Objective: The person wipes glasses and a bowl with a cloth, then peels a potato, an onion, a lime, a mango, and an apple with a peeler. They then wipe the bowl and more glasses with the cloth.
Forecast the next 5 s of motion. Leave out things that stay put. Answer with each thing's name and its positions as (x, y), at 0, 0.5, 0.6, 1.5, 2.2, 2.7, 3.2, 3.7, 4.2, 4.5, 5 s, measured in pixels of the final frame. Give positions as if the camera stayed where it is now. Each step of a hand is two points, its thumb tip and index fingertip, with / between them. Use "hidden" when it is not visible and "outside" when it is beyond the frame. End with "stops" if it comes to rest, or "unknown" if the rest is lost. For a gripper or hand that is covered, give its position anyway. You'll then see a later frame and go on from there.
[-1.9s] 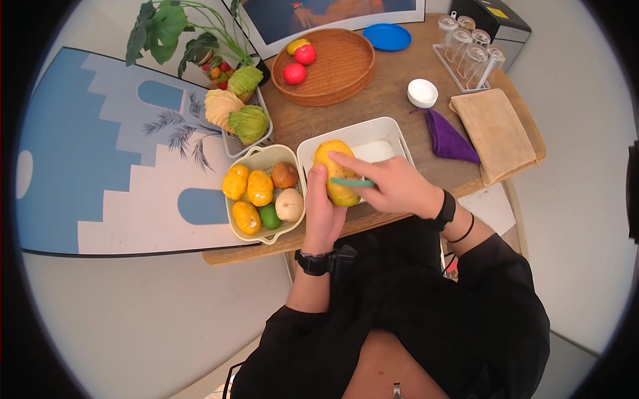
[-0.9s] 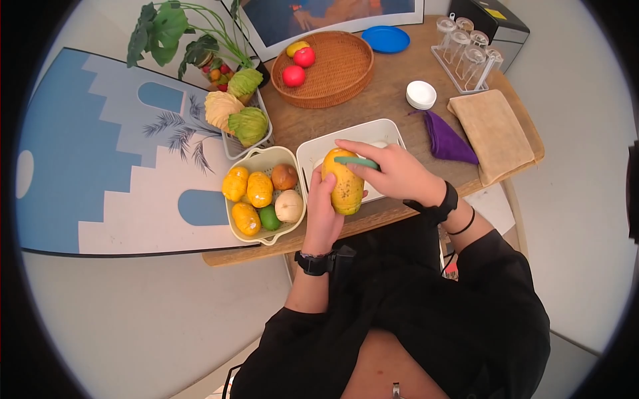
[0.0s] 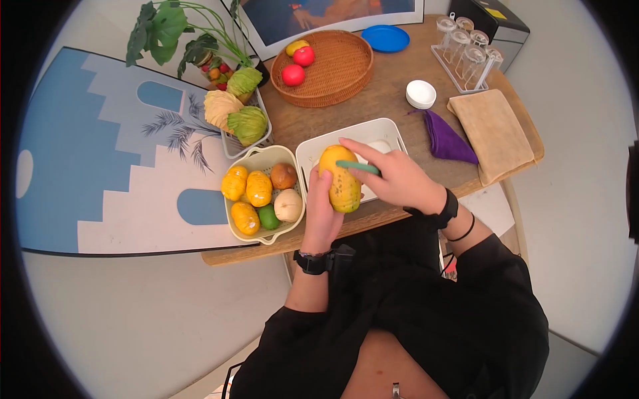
green peeler: (359, 167) (350, 198) (349, 203) (351, 208) (353, 188) (356, 168) (362, 168) (358, 182) (360, 184) (357, 198) (363, 164)
left hand: (316, 169)/(335, 157) (308, 167)/(334, 156) (307, 166)/(334, 154) (307, 164)/(336, 154) (302, 169)/(329, 157) (312, 174)/(328, 161) (337, 180)/(342, 163) (309, 168)/(334, 155) (311, 173)/(335, 158) (313, 169)/(337, 157) (323, 177)/(341, 163)
right hand: (358, 176)/(344, 142) (351, 200)/(336, 157) (351, 204)/(335, 160) (356, 208)/(336, 165) (352, 191)/(338, 155) (351, 181)/(338, 150) (358, 180)/(343, 146) (355, 192)/(342, 146) (357, 190)/(344, 152) (357, 202)/(346, 155) (358, 176)/(344, 147)

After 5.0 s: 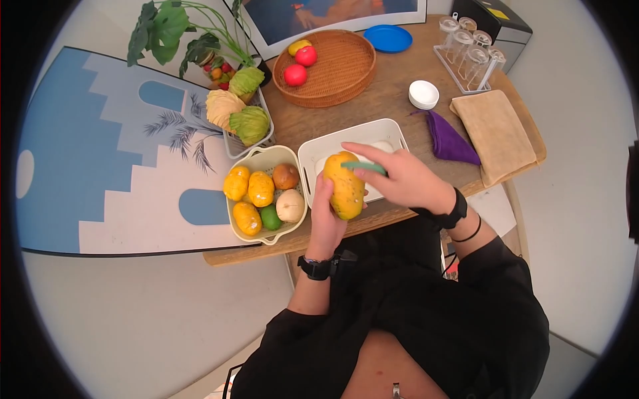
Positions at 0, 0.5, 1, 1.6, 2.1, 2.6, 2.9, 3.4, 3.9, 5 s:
speckled yellow mango: (344, 186) (346, 180) (340, 176) (351, 185) (342, 171) (351, 190) (340, 171) (349, 191) (340, 174) (346, 177)
green peeler: (365, 166) (363, 171) (364, 193) (365, 149) (362, 198) (368, 157) (363, 205) (362, 158) (360, 207) (363, 195)
left hand: (326, 178)/(344, 164) (319, 172)/(345, 161) (318, 171)/(342, 160) (328, 179)/(338, 164) (321, 164)/(345, 155) (335, 182)/(346, 163) (317, 167)/(340, 155) (331, 181)/(346, 164) (318, 167)/(343, 155) (322, 170)/(341, 159)
right hand: (361, 178)/(347, 149) (363, 181)/(350, 144) (365, 200)/(349, 155) (358, 159)/(348, 142) (363, 203)/(350, 155) (362, 167)/(348, 151) (369, 209)/(348, 164) (360, 169)/(345, 145) (363, 211)/(345, 163) (363, 202)/(353, 154)

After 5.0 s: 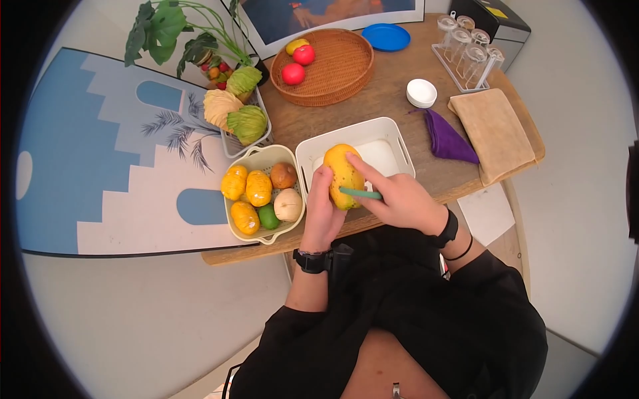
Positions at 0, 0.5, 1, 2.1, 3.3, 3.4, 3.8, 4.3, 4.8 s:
speckled yellow mango: (343, 176) (348, 189) (362, 174) (365, 175) (262, 160) stops
green peeler: (361, 194) (375, 158) (400, 159) (396, 157) (392, 151) (391, 150) (387, 151) (386, 152) (404, 137)
red apple: (293, 74) (293, 74) (293, 74) (293, 74) (293, 74) (293, 74) (297, 69) (315, 67) (352, 123)
left hand: (320, 169)/(339, 158) (342, 185)/(342, 165) (359, 188)/(355, 159) (363, 188)/(355, 160) (276, 149)/(274, 120) (294, 137)/(290, 109) (306, 74)/(287, 57) (329, 75)/(309, 59) (331, 118)/(351, 102)
right hand: (361, 201)/(350, 153) (367, 168)/(358, 158) (391, 166)/(385, 158) (387, 164)/(378, 159) (384, 156)/(377, 151) (384, 155)/(376, 150) (380, 153)/(372, 148) (380, 154)/(373, 148) (393, 143)/(379, 137)

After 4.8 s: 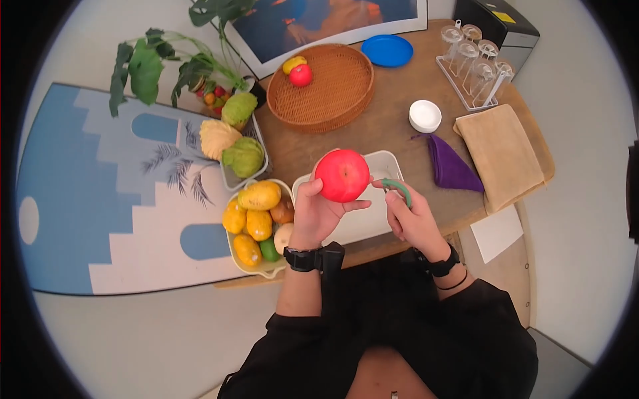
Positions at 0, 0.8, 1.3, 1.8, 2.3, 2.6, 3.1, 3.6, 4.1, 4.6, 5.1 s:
green peeler: (398, 188) (359, 237) (362, 238) (365, 239) (368, 240) (370, 243) (373, 241) (372, 237) (373, 238) stops
red apple: (341, 176) (334, 223) (336, 223) (344, 230) (346, 232) (347, 232) (349, 234) (349, 229) (352, 231) (351, 238) (352, 239)
left hand: (317, 176)/(342, 149) (342, 235)/(324, 207) (341, 232)/(323, 207) (348, 236)/(329, 209) (349, 238)/(337, 211) (346, 236)/(334, 211) (345, 237)/(345, 217) (347, 233)/(345, 211) (346, 231)/(346, 212) (347, 237)/(348, 219) (350, 237)/(348, 217)
right hand: (386, 196)/(372, 186) (356, 243)/(353, 207) (363, 243)/(355, 210) (364, 244)/(352, 212) (366, 245)/(353, 214) (366, 247)/(352, 215) (367, 245)/(355, 212) (367, 241)/(357, 211) (367, 243)/(361, 211) (365, 249)/(354, 217) (367, 247)/(357, 220)

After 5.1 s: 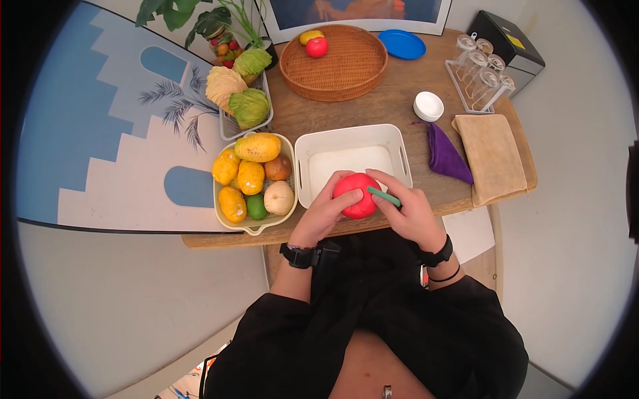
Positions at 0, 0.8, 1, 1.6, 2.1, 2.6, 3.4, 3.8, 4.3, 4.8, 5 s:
red apple: (356, 196) (359, 195) (361, 199) (360, 198) (362, 189) (360, 188) (361, 189) (359, 187) (361, 191) (367, 186) (364, 183)
left hand: (358, 190)/(355, 173) (357, 185)/(362, 173) (359, 188)/(362, 175) (361, 189)/(361, 173) (354, 180)/(359, 168) stops
right hand: (376, 201)/(371, 172) (377, 195)/(370, 170) (376, 196)/(369, 170) (376, 196)/(373, 172) (376, 193)/(376, 167) (375, 191)/(375, 168) (375, 192)/(373, 167) (375, 189)/(375, 166) (375, 193)/(374, 168) (379, 189)/(380, 165) (380, 188)/(380, 166)

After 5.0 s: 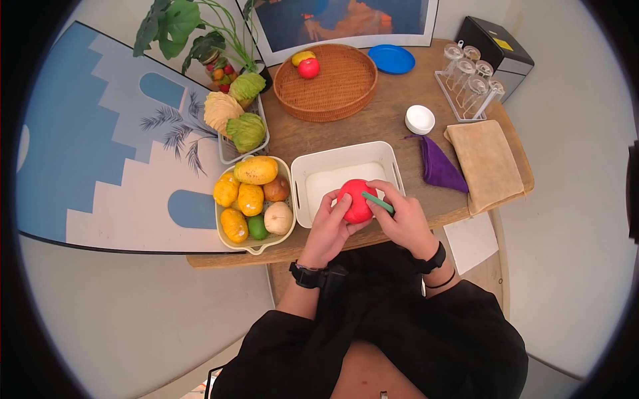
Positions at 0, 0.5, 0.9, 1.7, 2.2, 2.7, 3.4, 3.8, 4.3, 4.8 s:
red apple: (357, 200) (357, 205) (357, 207) (361, 204) (359, 209) (358, 209) (360, 219) (361, 214) (358, 205) (358, 206)
left hand: (346, 196)/(351, 189) (345, 197)/(351, 189) (345, 197)/(352, 188) (345, 195)/(358, 188) (344, 196)/(356, 190) (344, 196)/(359, 191) (363, 224)/(359, 201) (372, 232)/(359, 188) (370, 220)/(354, 186) (365, 213)/(350, 184)

